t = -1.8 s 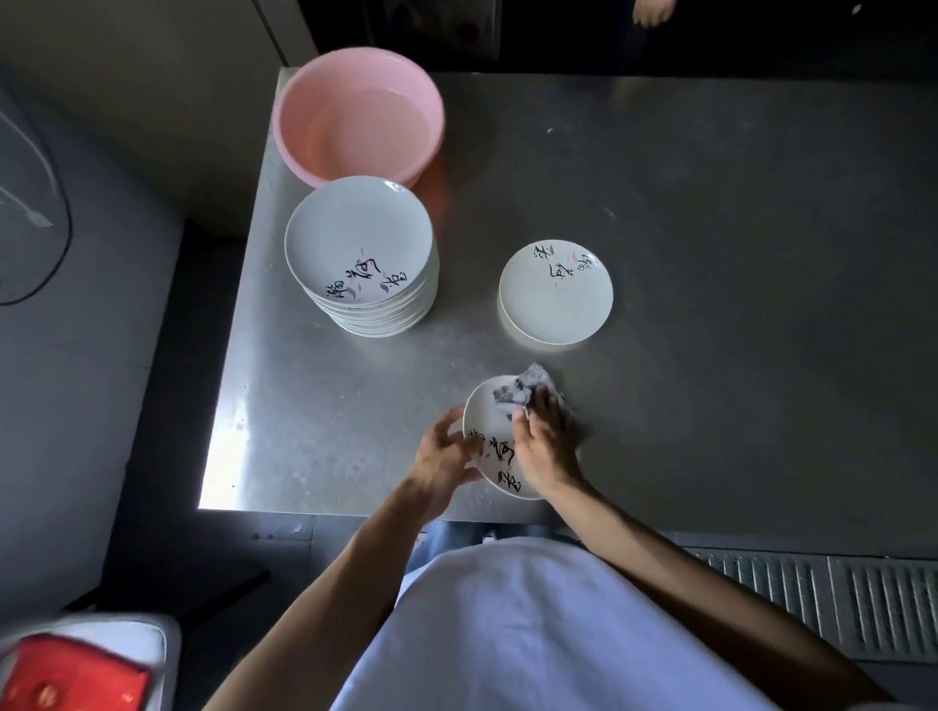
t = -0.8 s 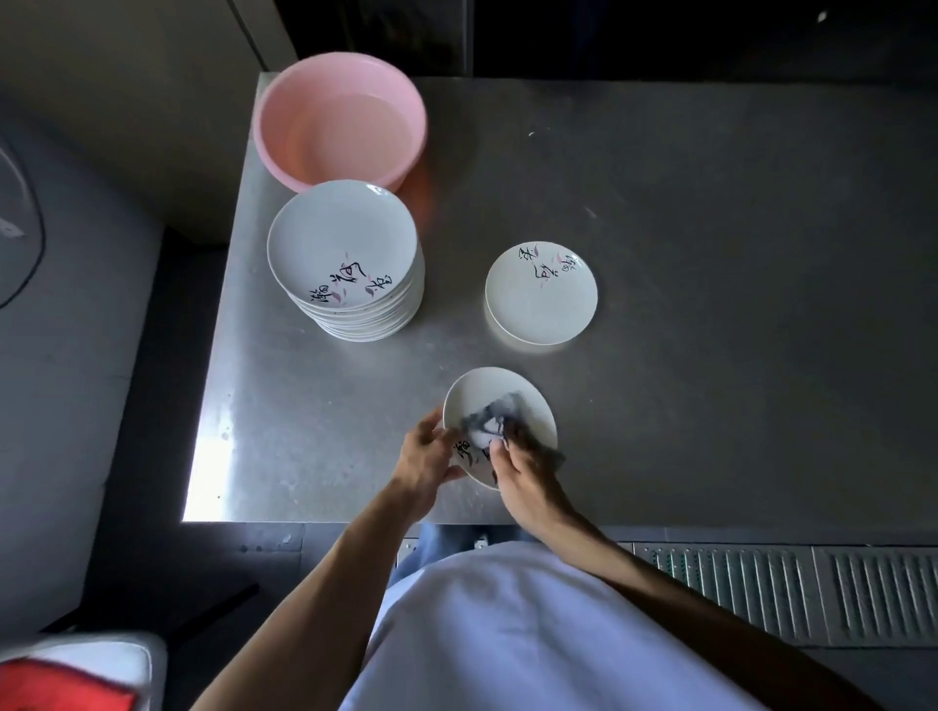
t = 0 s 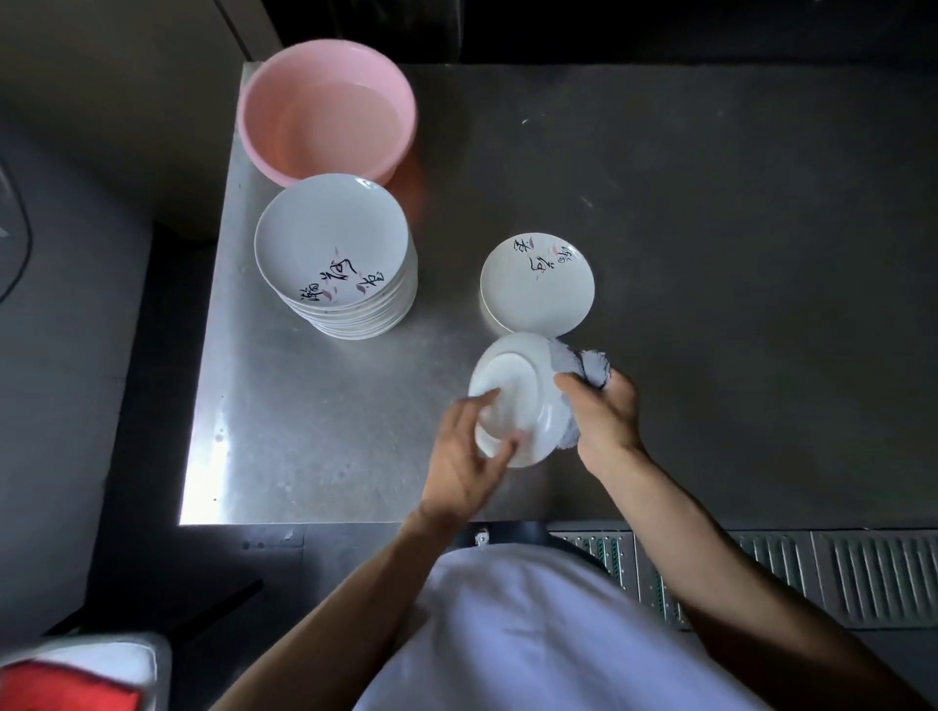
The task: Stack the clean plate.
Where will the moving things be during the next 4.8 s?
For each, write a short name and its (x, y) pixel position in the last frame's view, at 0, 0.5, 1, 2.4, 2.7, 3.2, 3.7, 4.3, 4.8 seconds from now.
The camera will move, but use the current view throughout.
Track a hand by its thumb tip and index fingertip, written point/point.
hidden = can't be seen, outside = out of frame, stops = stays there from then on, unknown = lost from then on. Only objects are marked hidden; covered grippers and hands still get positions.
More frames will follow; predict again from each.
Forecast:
white plate with calligraphy: (523, 399) (505, 408) (506, 409) (513, 412) (507, 412) (512, 418) (500, 421) (498, 411) (493, 428)
gray cloth: (582, 378) (585, 398) (503, 401) (481, 391) (527, 365) (500, 374) (489, 379) (533, 357) (495, 377)
left hand: (520, 431)/(498, 392) (449, 409)/(462, 403) (457, 411)/(467, 408) (470, 424)/(482, 406) (466, 414)/(476, 402) (480, 414)/(491, 397) (463, 418)/(473, 405) (462, 428)/(466, 411) (465, 420)/(464, 402)
right hand: (560, 381)/(565, 368) (581, 379)/(579, 380) (498, 430)/(482, 399) (472, 417)/(454, 393) (523, 366)/(522, 363) (488, 394)/(474, 369) (488, 394)/(473, 367) (529, 369)/(528, 371) (489, 394)/(488, 373)

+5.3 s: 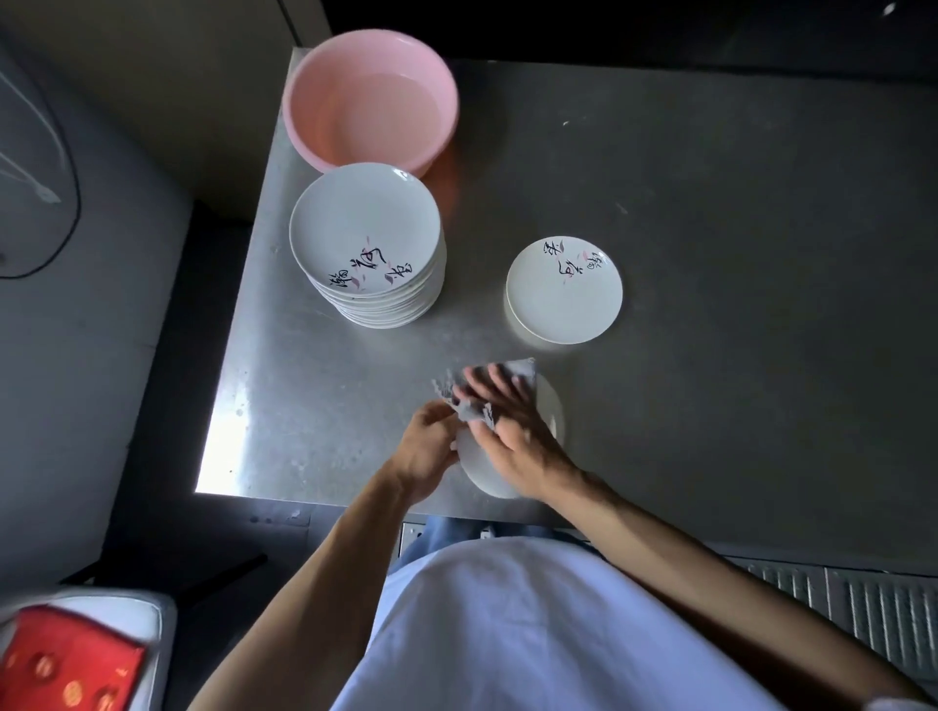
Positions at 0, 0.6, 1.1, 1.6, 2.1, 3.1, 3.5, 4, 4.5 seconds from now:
white plate with calligraphy: (509, 432) (505, 424) (509, 438) (499, 434) (495, 418) (517, 396) (517, 419) (527, 413) (504, 372)
gray cloth: (485, 388) (521, 371) (485, 401) (509, 385) (520, 377) (594, 384) (608, 387) (495, 394) (593, 384)
left hand: (476, 422)/(488, 408) (466, 428)/(481, 408) (476, 442)/(488, 420) (472, 425)/(482, 411) (470, 430)/(476, 410) (483, 387)/(462, 360) (450, 420)/(469, 398) (472, 417)/(484, 393) (443, 374)/(447, 352)
right hand: (471, 410)/(457, 383) (511, 388)/(513, 364) (484, 437)/(470, 401) (509, 399)/(511, 374) (511, 398)/(516, 383) (557, 381)/(558, 394) (586, 386)/(583, 401) (488, 426)/(488, 390) (599, 400)/(594, 359)

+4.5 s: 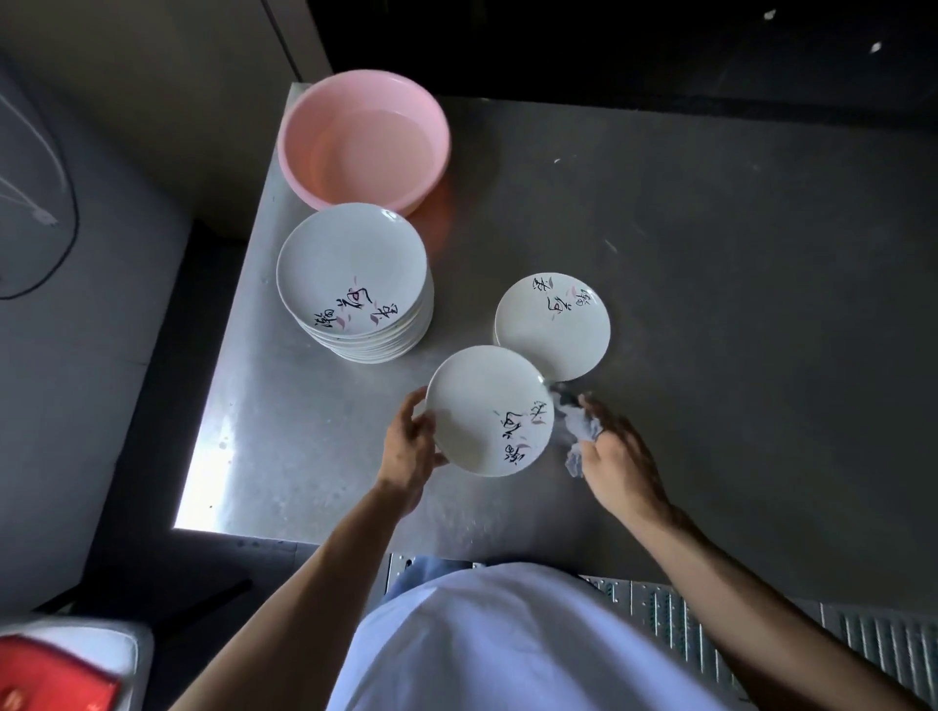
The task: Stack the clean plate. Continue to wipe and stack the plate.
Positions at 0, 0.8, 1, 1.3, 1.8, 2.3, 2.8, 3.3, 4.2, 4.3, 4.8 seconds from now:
white plate with calligraphy: (490, 410) (548, 325) (556, 324) stops
white plate with calligraphy: (352, 270) (352, 270) (352, 270) (352, 270) (352, 270) (356, 273) (361, 273) (449, 267) (513, 451) (511, 452) (507, 441)
gray cloth: (579, 425) (584, 412) (583, 405) (565, 404) (526, 345) (448, 281) (443, 278) (554, 231) (495, 451) (500, 460) (500, 451)
left hand: (428, 413)/(433, 390) (500, 321)/(494, 308) (506, 330)/(509, 323) (510, 336)/(506, 322) (477, 264)/(489, 251) (273, 310)/(296, 315) (275, 286)/(284, 293) (373, 274)/(373, 244) (459, 435)/(475, 413) (460, 429)/(474, 409) (448, 429)/(465, 404)
right hand: (584, 441)/(580, 399) (588, 408)/(599, 424) (592, 398)/(602, 413) (573, 393)/(564, 395) (537, 376)/(526, 350) (447, 271)/(452, 265) (448, 268)/(453, 279) (564, 243)/(556, 245) (486, 490)/(478, 447) (494, 494)/(490, 455) (496, 476)/(482, 445)

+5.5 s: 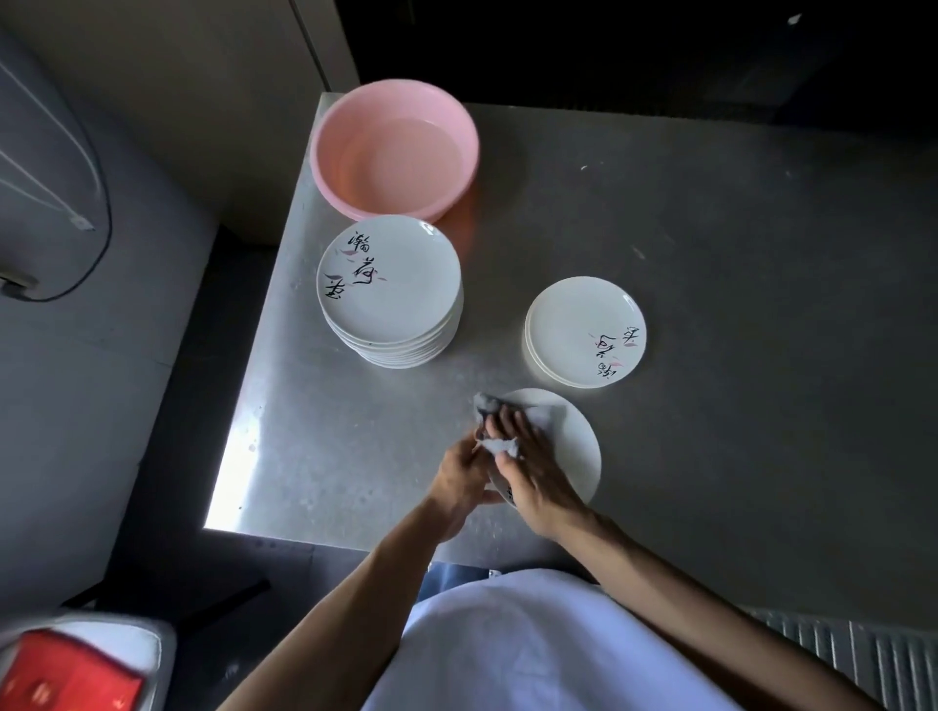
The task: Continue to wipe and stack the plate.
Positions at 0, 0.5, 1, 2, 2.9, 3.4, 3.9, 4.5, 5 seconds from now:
white plate with calligraphy: (539, 452) (536, 456) (532, 449) (535, 475) (532, 484) (523, 473) (527, 484) (511, 455) (532, 452)
gray cloth: (509, 427) (526, 424) (567, 421) (508, 438) (566, 441) (526, 440) (516, 456) (521, 452) (586, 422)
left hand: (495, 450)/(508, 426) (488, 461)/(487, 441) (496, 474)/(502, 442) (489, 461)/(478, 463) (486, 486)/(492, 456) (488, 463)/(478, 467) (485, 497)/(499, 470) (479, 480)/(493, 446) (545, 509)/(541, 456)
right hand: (505, 449)/(495, 415) (518, 442)/(508, 414) (545, 434)/(562, 413) (506, 462)/(488, 440) (544, 459)/(556, 437) (512, 456)/(508, 427) (509, 474)/(492, 450) (511, 452)/(500, 462) (547, 433)/(554, 425)

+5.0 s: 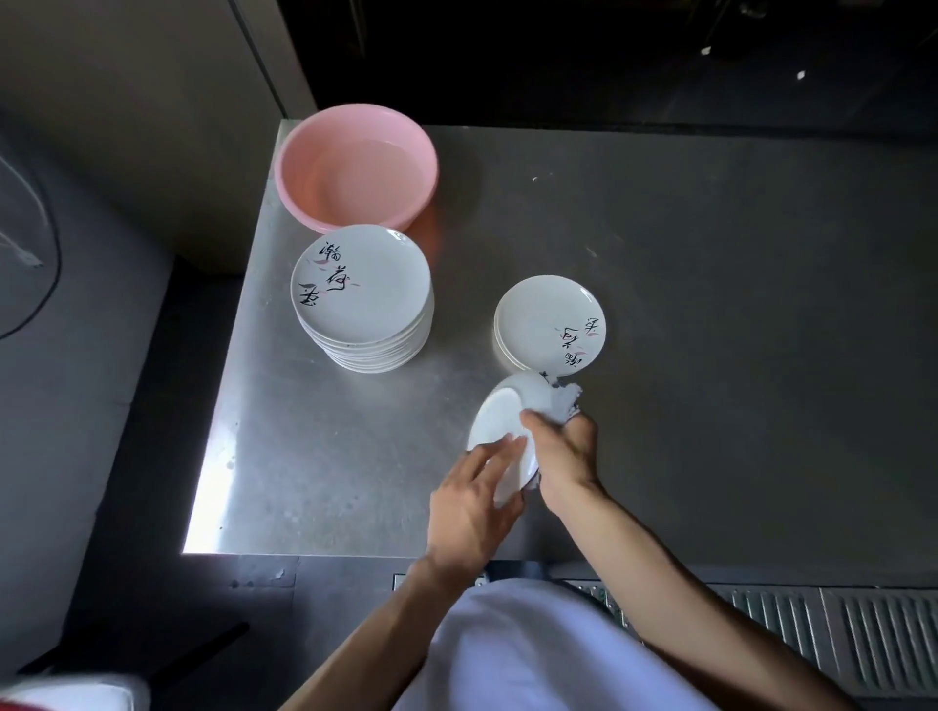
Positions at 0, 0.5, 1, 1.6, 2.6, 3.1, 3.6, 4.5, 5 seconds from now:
white plate with calligraphy: (511, 435) (496, 434) (504, 449) (496, 443) (508, 454) (513, 445) (497, 443) (499, 448) (496, 435)
gray cloth: (558, 402) (577, 433) (504, 433) (514, 431) (513, 397) (484, 420) (494, 403) (517, 393) (524, 395)
left hand: (529, 487)/(520, 436) (443, 434)/(468, 433) (462, 446)/(487, 446) (461, 435)/(479, 433) (481, 456)/(480, 449) (490, 454)/(492, 441) (474, 440)/(485, 436) (471, 435)/(481, 426) (471, 440)/(477, 427)
right hand: (524, 416)/(530, 408) (565, 406)/(557, 418) (477, 460)/(475, 432) (503, 448)/(498, 417) (507, 396)/(487, 371) (475, 441)/(461, 415) (482, 417)/(474, 391) (507, 390)/(496, 374) (513, 393)/(498, 366)

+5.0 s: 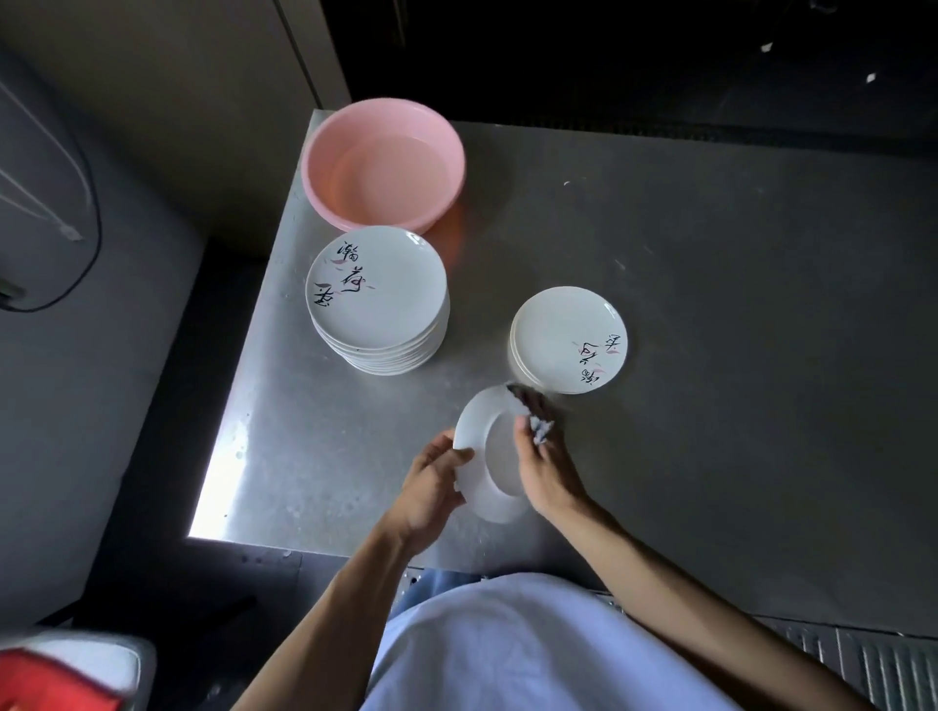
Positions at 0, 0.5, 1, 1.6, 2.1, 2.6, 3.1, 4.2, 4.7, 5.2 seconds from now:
white plate with calligraphy: (501, 453) (511, 466) (512, 463) (501, 470) (502, 467) (505, 465) (502, 447) (514, 433) (541, 436) (546, 364)
gray cloth: (533, 415) (495, 435) (515, 412) (504, 424) (514, 432) (538, 422) (527, 411) (597, 412) (540, 398) (619, 434)
left hand: (475, 456)/(483, 441) (487, 476)/(493, 454) (485, 459)/(490, 449) (483, 460)/(491, 445) (478, 462)/(480, 450) (477, 454)/(483, 443) (483, 449)/(487, 438) (455, 415)/(463, 420) (480, 420)/(506, 429) (489, 356)/(511, 360)
right hand: (522, 413)/(508, 382) (471, 472)/(452, 439) (498, 432)/(486, 409) (488, 441)/(475, 410) (499, 447)/(492, 415) (529, 417)/(518, 399) (510, 413)/(504, 387) (571, 394)/(571, 423) (509, 421)/(498, 398) (616, 427)/(606, 429)

